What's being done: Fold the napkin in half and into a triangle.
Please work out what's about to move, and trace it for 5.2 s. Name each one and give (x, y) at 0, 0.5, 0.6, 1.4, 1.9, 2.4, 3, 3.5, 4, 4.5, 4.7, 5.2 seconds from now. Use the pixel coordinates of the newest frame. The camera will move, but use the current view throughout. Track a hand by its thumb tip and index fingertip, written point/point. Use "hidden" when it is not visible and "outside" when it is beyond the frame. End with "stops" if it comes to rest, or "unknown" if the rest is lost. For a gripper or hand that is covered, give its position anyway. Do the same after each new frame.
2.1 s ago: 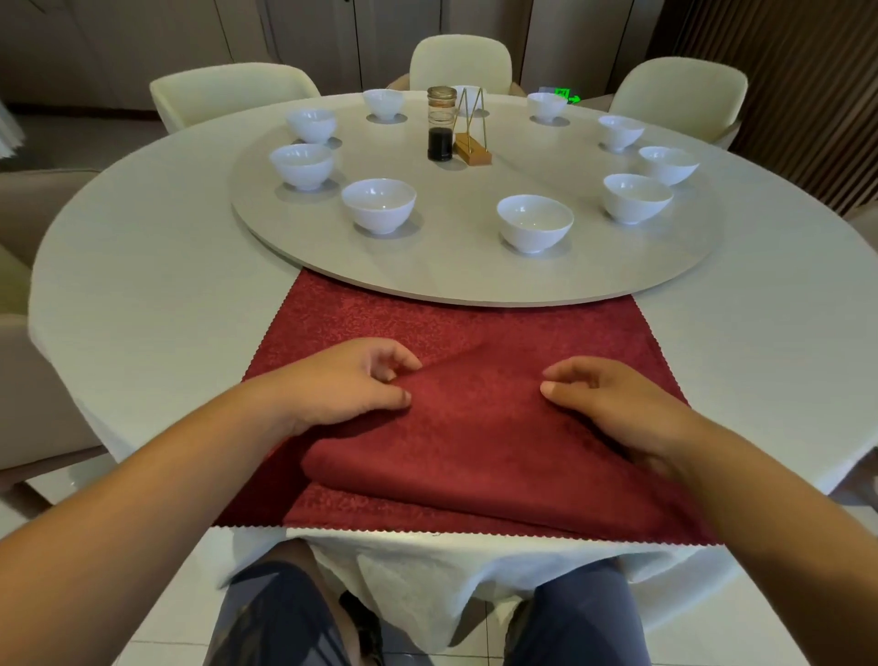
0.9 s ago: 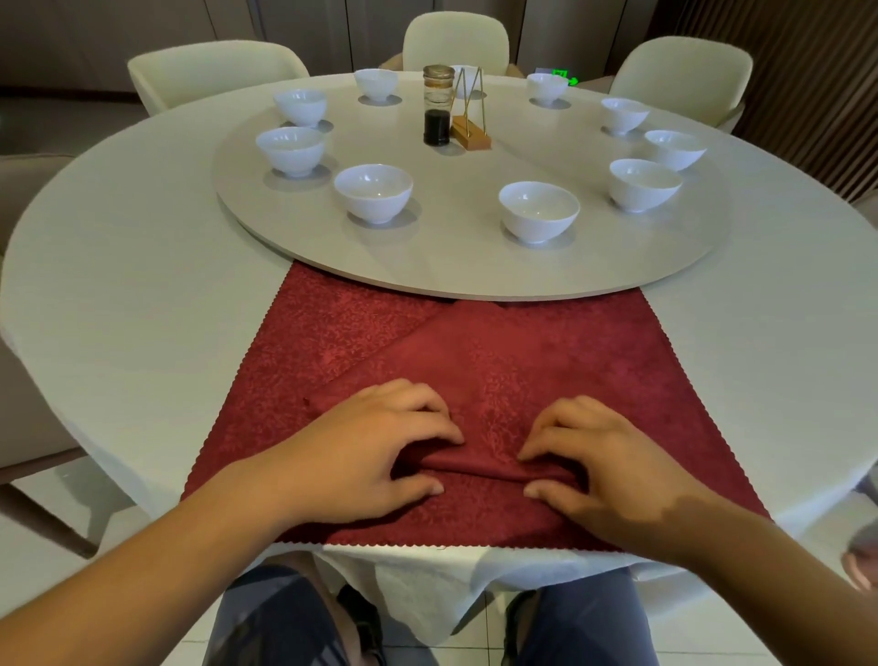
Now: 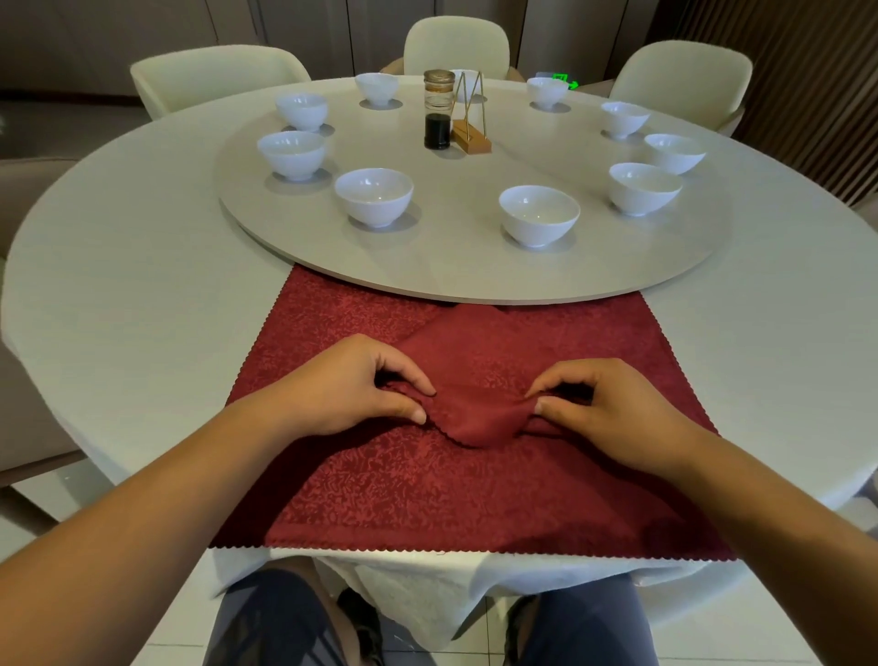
red cloth napkin: (477, 391) (474, 380) (475, 373) (475, 384) (472, 384) (473, 381) (471, 378) (484, 380) (483, 482) (477, 451) (477, 453) (487, 457)
left hand: (424, 420)/(437, 392) (431, 385)/(423, 384) (430, 373)/(407, 365) (416, 414)/(421, 390) (408, 418)/(437, 401) (404, 421)/(432, 373) (425, 353)/(410, 375) (443, 383)/(452, 331) (463, 461)/(415, 486) (472, 396)/(432, 381) (465, 401)/(433, 363) (501, 467)/(492, 396)
right hand: (532, 408)/(528, 404) (521, 370)/(545, 377) (523, 371)/(544, 374) (506, 402)/(510, 397) (508, 405)/(511, 393) (505, 410)/(508, 395) (504, 416)/(507, 392) (524, 406)/(527, 348) (530, 494)/(546, 509) (513, 406)/(525, 416) (513, 411)/(525, 404) (519, 418)/(526, 392)

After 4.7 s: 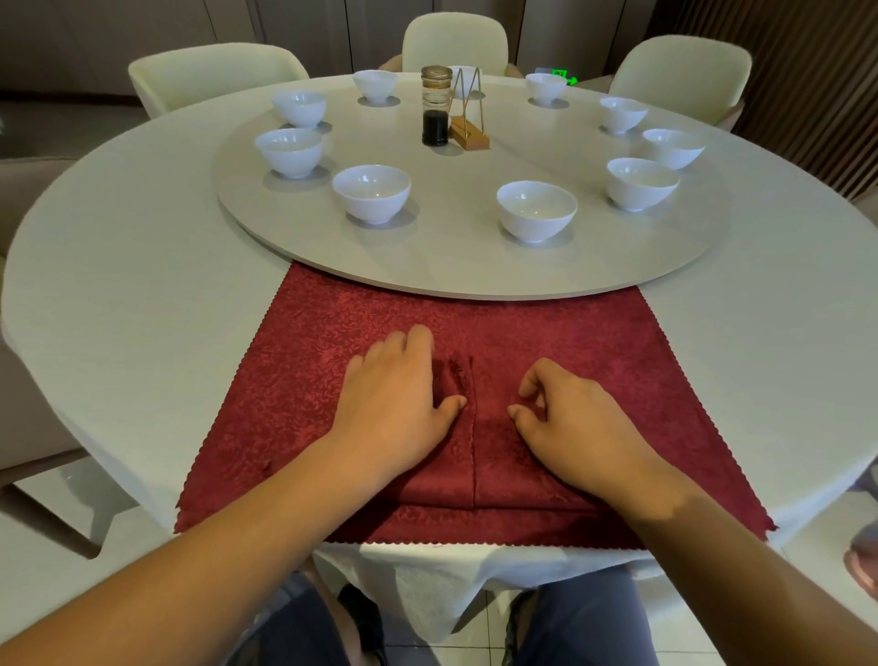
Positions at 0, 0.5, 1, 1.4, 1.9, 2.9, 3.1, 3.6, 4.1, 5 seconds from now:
red cloth napkin: (475, 446) (484, 451) (492, 445) (496, 446) (467, 427) (474, 426) (477, 440) (484, 438) (478, 440) (502, 441)
left hand: (462, 395)/(430, 358) (497, 460)/(489, 390) (483, 452)/(485, 381) (486, 452)/(482, 380) (450, 485)/(464, 463) (439, 463)/(491, 403) (481, 428)/(487, 373) (466, 396)/(482, 368) (478, 513)/(482, 460) (514, 482)/(496, 486)
right hand: (510, 405)/(522, 397) (516, 412)/(523, 386) (516, 531)/(526, 460) (584, 520)/(588, 460) (469, 483)/(460, 459) (462, 501)/(459, 473) (474, 507)/(460, 473) (480, 513)/(458, 470) (574, 521)/(570, 500) (552, 460)/(553, 386)

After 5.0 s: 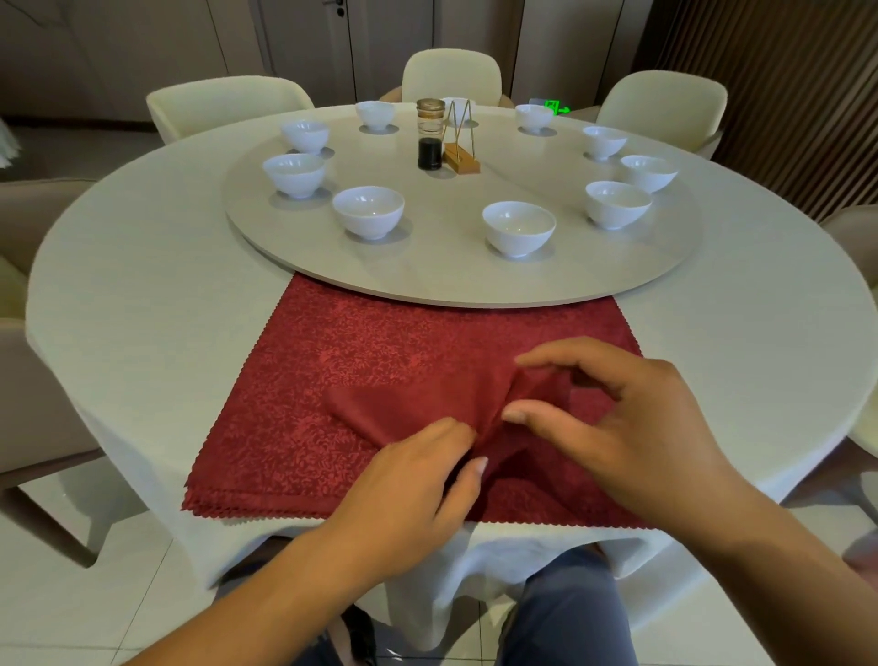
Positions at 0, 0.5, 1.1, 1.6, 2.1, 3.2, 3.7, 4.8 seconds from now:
red cloth napkin: (473, 419) (463, 421) (461, 438) (469, 432) (460, 428) (453, 430) (473, 404) (470, 352)
left hand: (487, 459)/(472, 466) (434, 440)/(444, 394) (410, 401)/(397, 337) (464, 457)/(468, 404) (457, 462)/(450, 390) (459, 463)/(451, 424) (457, 402)/(450, 342) (476, 311)/(471, 284)
right hand: (509, 426)/(511, 365) (509, 417)/(491, 417) (509, 420)/(493, 402) (506, 416)/(492, 406) (486, 483)/(472, 430) (473, 476)/(467, 456) (478, 384)/(489, 387) (477, 287)/(481, 291)

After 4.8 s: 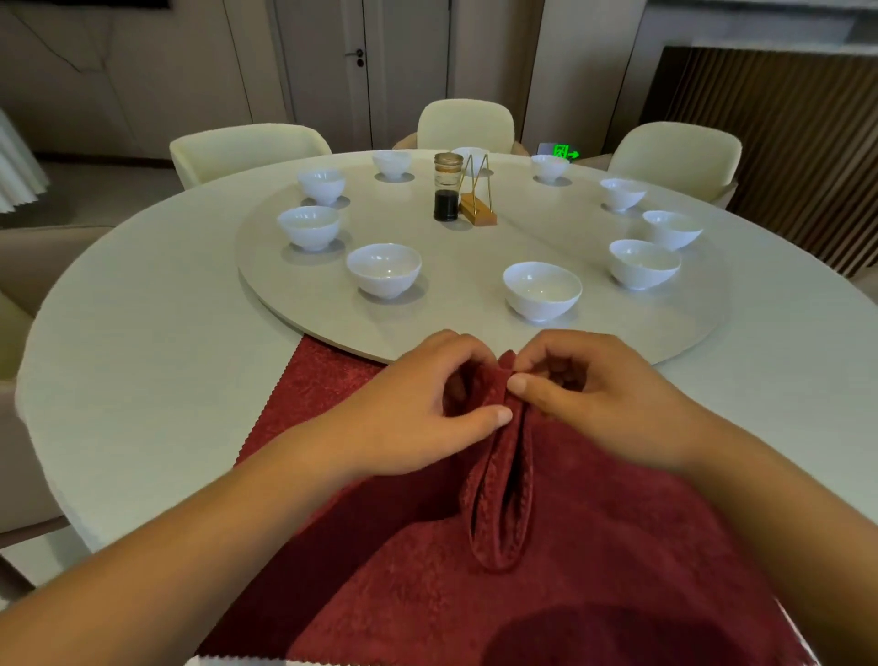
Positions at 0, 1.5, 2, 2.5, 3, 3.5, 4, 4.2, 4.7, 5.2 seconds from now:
red cloth napkin: (499, 460) (457, 300) (458, 302) (460, 310) (461, 312) (461, 301) (461, 302) (460, 302) (327, 264) (327, 264)
left hand: (507, 411)/(500, 376) (450, 397)/(442, 363) (451, 400)/(445, 356) (456, 261)/(459, 230) (463, 261)/(466, 242) (454, 378)/(441, 331) (453, 390)/(450, 331) (446, 389)/(446, 342) (424, 382)/(430, 359) (497, 406)/(505, 345)
right hand: (508, 384)/(513, 389) (466, 384)/(469, 362) (465, 393)/(469, 364) (475, 255)/(467, 242) (470, 251)/(469, 247) (463, 373)/(461, 346) (464, 385)/(453, 353) (467, 388)/(456, 352) (545, 382)/(554, 360) (540, 397)/(528, 362)

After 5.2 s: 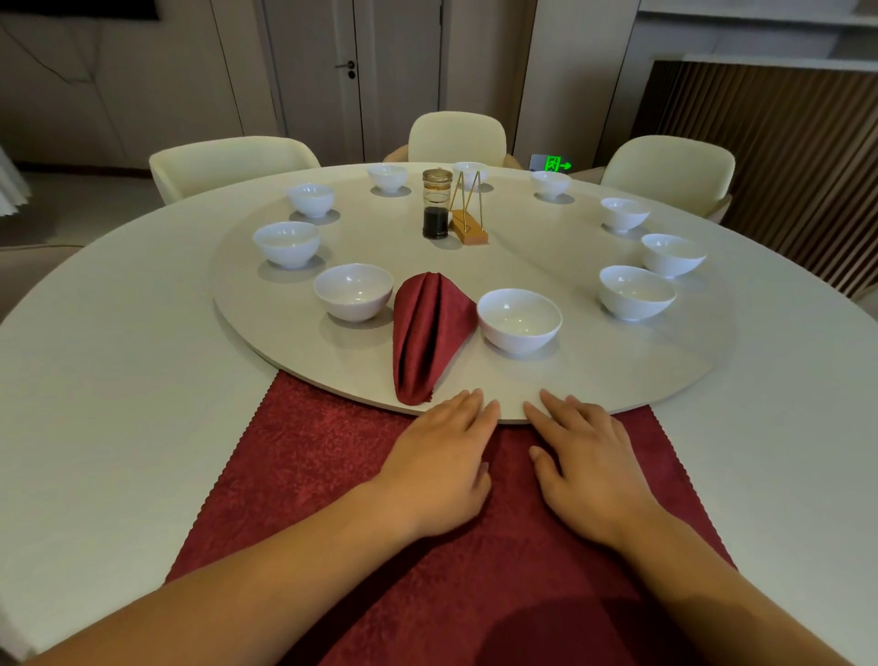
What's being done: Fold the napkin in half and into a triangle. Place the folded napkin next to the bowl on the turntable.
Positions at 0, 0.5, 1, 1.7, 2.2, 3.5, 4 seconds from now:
red cloth napkin: (494, 529) (494, 529) (494, 529) (494, 529) (475, 569) (468, 607) outside
left hand: (489, 456)/(498, 386) (446, 448)/(417, 385) (457, 455)/(439, 385) (426, 459)/(412, 399) (450, 630)/(434, 515) outside outside
right hand: (537, 448)/(523, 402) (564, 444)/(564, 400) (538, 444)/(531, 398) (538, 516)/(536, 488) outside outside outside

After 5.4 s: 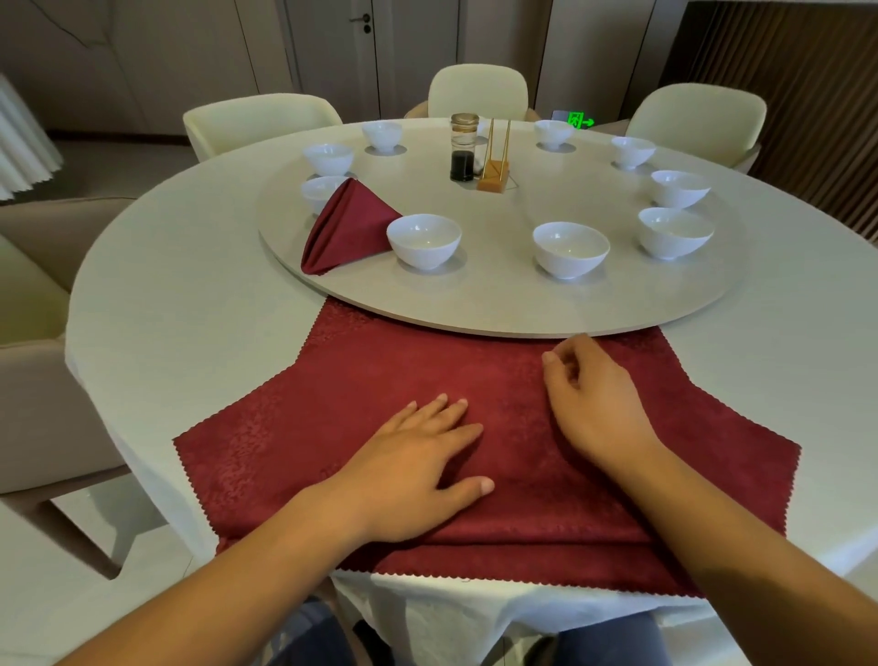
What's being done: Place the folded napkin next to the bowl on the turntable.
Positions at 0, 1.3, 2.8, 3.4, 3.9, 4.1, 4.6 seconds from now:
red cloth napkin: (494, 439) (473, 387) (507, 427) (505, 423) (520, 432) (517, 429) (490, 426)
left hand: (491, 479)/(487, 413) (462, 398)/(441, 352) (498, 474)/(486, 413) (483, 460)/(487, 405) (515, 468)/(496, 399) (515, 468)/(494, 399) (645, 464)/(653, 404)
right hand: (545, 354)/(547, 365) (491, 407)/(489, 371) (527, 488)/(537, 495) (517, 478)/(536, 485) (571, 464)/(588, 413) (669, 466)/(692, 423) (690, 462)/(716, 419)

